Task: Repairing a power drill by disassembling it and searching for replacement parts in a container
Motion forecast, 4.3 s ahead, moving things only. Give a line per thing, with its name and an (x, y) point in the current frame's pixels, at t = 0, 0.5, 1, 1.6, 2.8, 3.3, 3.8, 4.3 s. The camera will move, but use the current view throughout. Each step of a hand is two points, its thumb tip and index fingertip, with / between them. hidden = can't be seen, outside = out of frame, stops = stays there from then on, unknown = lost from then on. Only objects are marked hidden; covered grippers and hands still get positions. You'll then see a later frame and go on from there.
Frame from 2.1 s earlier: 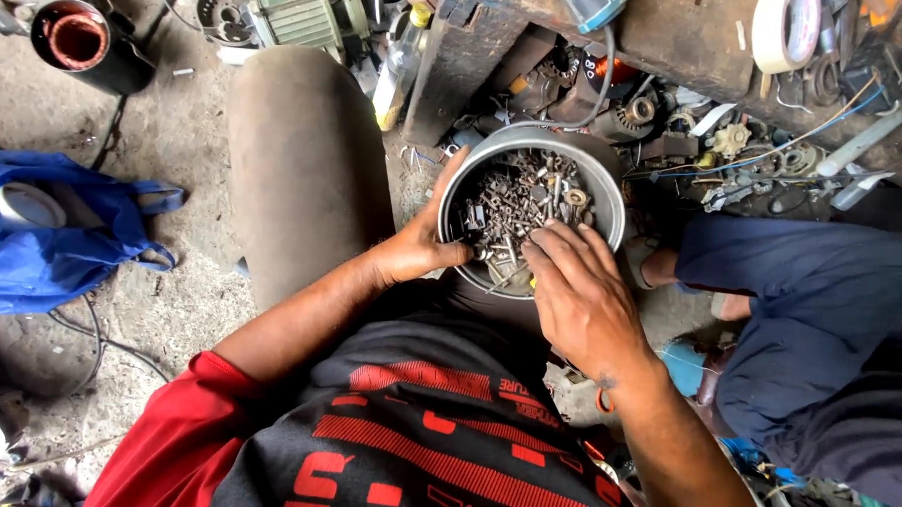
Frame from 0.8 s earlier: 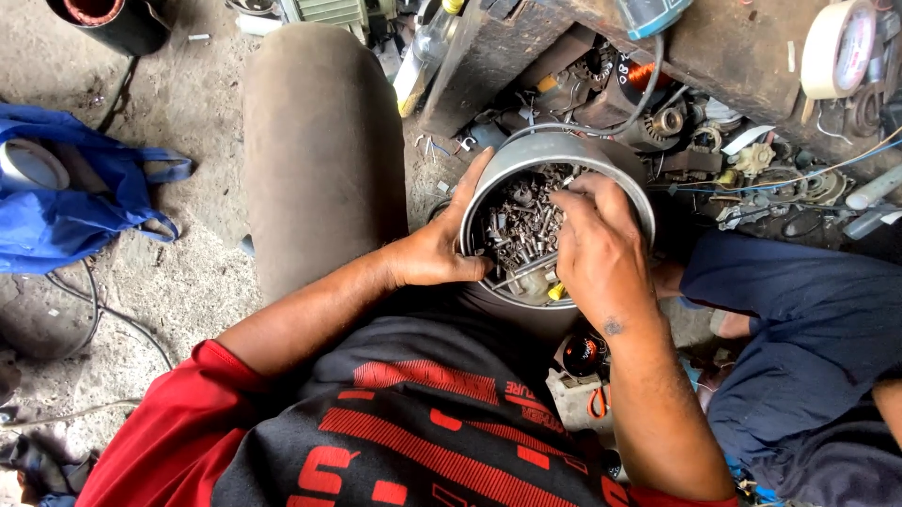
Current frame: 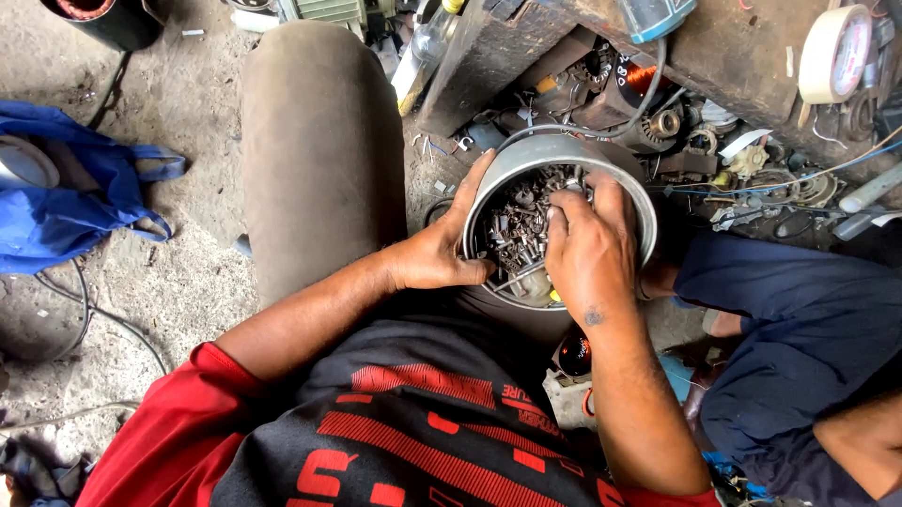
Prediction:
right hand: (553, 211)/(553, 196) (574, 228)/(573, 225) (597, 258)/(614, 245) (607, 255)/(608, 248) (568, 246)/(556, 231) (532, 201)/(532, 189) (535, 267)/(537, 262) (556, 272)/(559, 271)

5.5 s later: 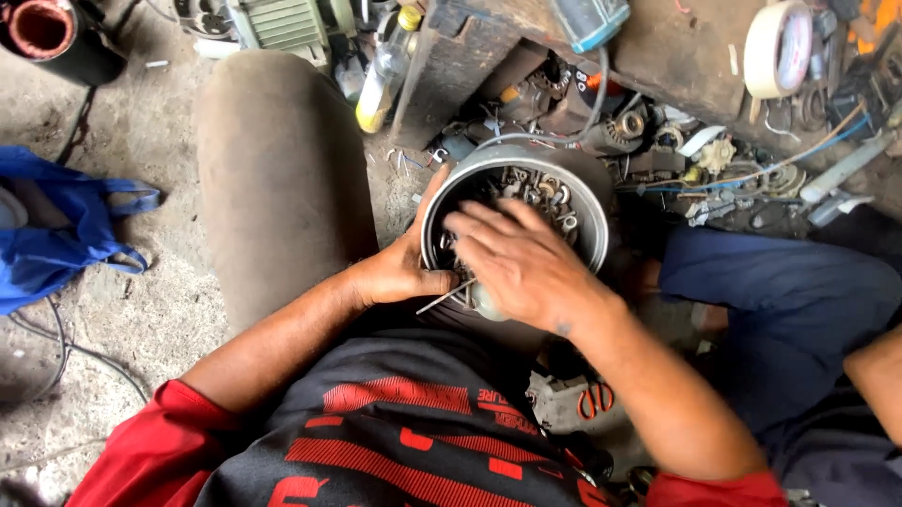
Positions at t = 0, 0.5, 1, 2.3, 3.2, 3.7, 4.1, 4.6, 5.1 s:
round metal container of screws and parts: (516, 228) (513, 221) (514, 218) (509, 220) (511, 222) (302, 170) (80, 157) (175, 257) (172, 258)
small screw: hidden hidden hidden hidden (587, 240) (669, 184) (690, 53) outside hidden
left hand: (455, 281)/(439, 167) (451, 264)/(434, 158) (455, 269)/(439, 158) (439, 267)/(437, 157) (437, 262)/(443, 155) (243, 207)/(278, 138) (155, 219)/(111, 218) (226, 284)/(204, 294) (214, 294)/(198, 290)
right hand: (467, 259)/(466, 266) (527, 254)/(524, 243) (553, 249)/(532, 239) (523, 260)/(497, 245) (594, 233)/(594, 224) (674, 199)/(675, 179) (692, 74)/(698, 55) outside outside

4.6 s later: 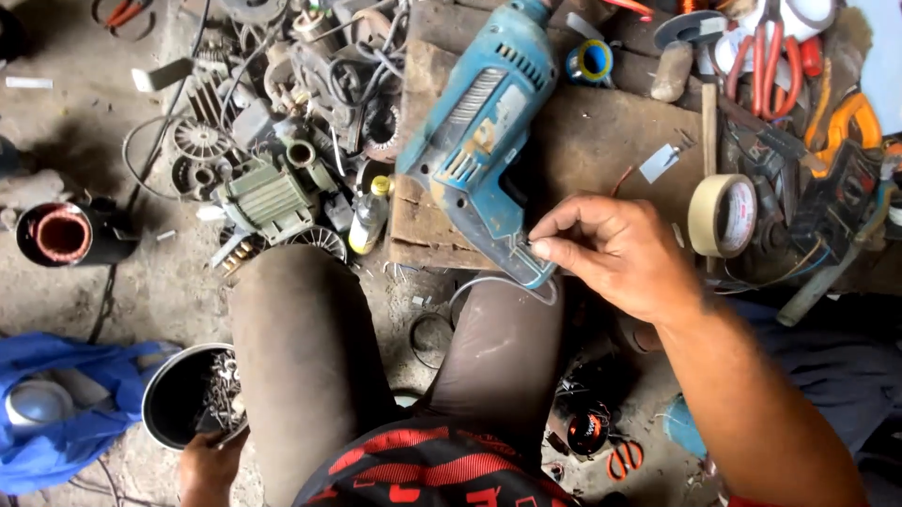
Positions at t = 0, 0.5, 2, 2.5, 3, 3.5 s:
round metal container of screws and parts: (202, 397) (199, 398) hidden hidden outside hidden
blue power drill: (482, 134) (482, 134) (461, 140) (540, 201) (576, 183) (523, 177)
left hand: (248, 429)/(230, 437) (239, 438)/(224, 436) (513, 296)/(552, 185) (717, 297)/(858, 267) (754, 248)/(719, 184) (536, 179)/(549, 108)
right hand: (535, 248)/(533, 241) (561, 242)/(544, 231) (558, 330)/(621, 286) (697, 384)/(714, 334) (686, 348)/(634, 349) (709, 378)/(736, 316)

